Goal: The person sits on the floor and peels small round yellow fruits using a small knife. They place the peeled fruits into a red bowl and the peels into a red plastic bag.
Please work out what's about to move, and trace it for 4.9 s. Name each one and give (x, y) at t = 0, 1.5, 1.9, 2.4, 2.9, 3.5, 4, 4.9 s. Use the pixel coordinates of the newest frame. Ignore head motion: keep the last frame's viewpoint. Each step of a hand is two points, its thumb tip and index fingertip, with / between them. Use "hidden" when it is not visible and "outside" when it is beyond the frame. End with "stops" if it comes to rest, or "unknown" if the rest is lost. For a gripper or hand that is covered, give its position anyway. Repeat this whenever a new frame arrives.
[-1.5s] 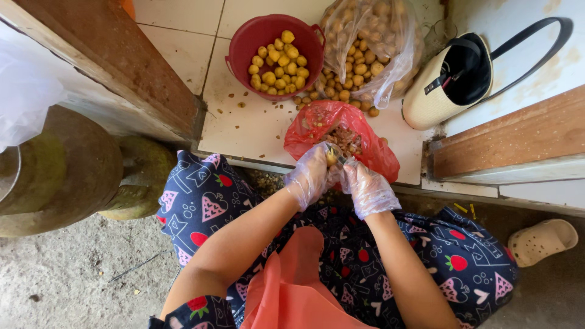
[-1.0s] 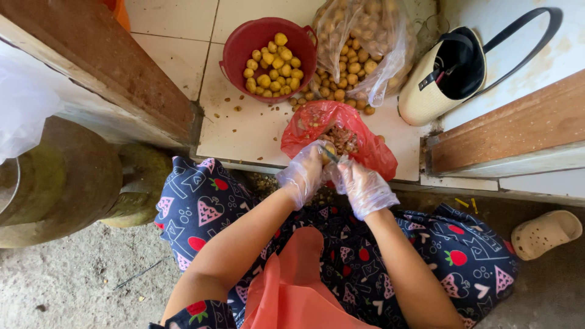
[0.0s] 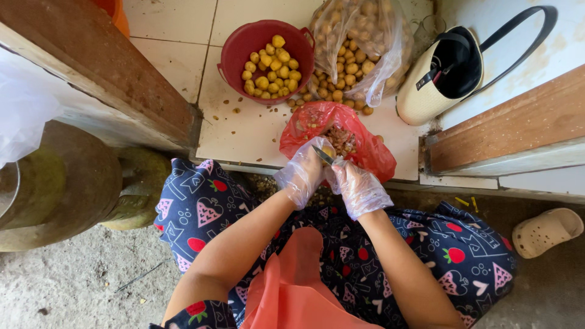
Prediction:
small round yellow fruit: (326, 154) (321, 156) (314, 151) (323, 152) (337, 154) (357, 149) (345, 142) (344, 146)
small knife: (328, 159) (330, 158) (346, 159) (346, 156) (337, 162) (350, 153) (377, 157) (369, 157)
left hand: (326, 166)/(321, 149) (317, 144)/(328, 151) (310, 139)/(321, 144) (318, 141)/(329, 144) (336, 150)/(342, 150) (363, 146)/(369, 151) (352, 129)/(351, 132) (350, 155)/(350, 147)
right hand: (335, 168)/(340, 170) (339, 165)/(342, 168) (355, 161)/(356, 164) (357, 156)/(357, 160) (343, 167)/(345, 172) (355, 171)/(354, 161) (373, 178)/(379, 175) (380, 166)/(377, 175)

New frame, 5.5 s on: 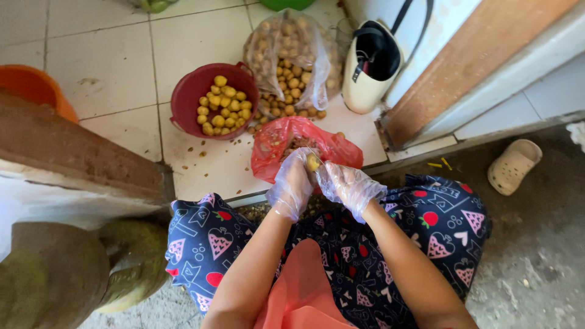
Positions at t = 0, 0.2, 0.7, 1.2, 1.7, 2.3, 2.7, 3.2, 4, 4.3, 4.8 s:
small round yellow fruit: (313, 162) (308, 165) (305, 162) (307, 163) (305, 160) (302, 162) (300, 160) (304, 157) (296, 154) (298, 153) (296, 157)
small knife: (322, 164) (316, 165) (313, 165) (313, 166) (317, 157) (307, 167) (318, 156) (307, 164) (324, 153) (313, 152) (304, 160)
left hand: (304, 152)/(318, 153) (300, 153)/(315, 155) (291, 151)/(309, 154) (294, 156)/(308, 158) (293, 149)/(306, 150) (288, 151)/(303, 156) (287, 146)/(305, 151) (293, 148)/(306, 154) (280, 144)/(297, 148) (285, 142)/(298, 139) (285, 148)/(296, 146)
right hand: (330, 166)/(326, 170) (326, 168)/(324, 170) (322, 173)/(326, 172) (321, 172)/(327, 174) (328, 164)/(329, 166) (316, 175)/(322, 173) (328, 163)/(332, 170) (316, 170)/(323, 172) (334, 158)/(334, 162) (325, 158)/(329, 164) (313, 166)/(318, 169)

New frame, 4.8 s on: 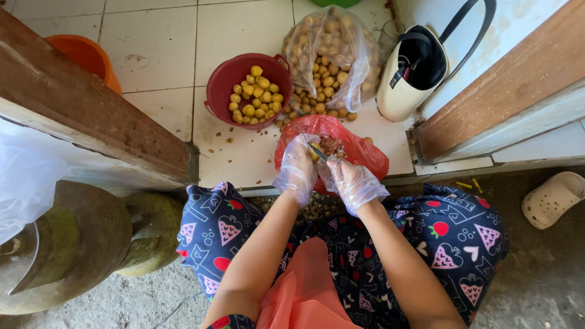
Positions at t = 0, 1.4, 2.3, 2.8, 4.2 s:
small knife: (323, 156) (342, 151) (324, 161) stops
left hand: (305, 141)/(317, 141) (296, 136)/(310, 138) (300, 138)/(319, 148) (298, 136)/(316, 143) (308, 141)/(328, 147)
right hand: (330, 162)/(335, 167) (350, 159)/(350, 163) (331, 168)/(335, 172) stops

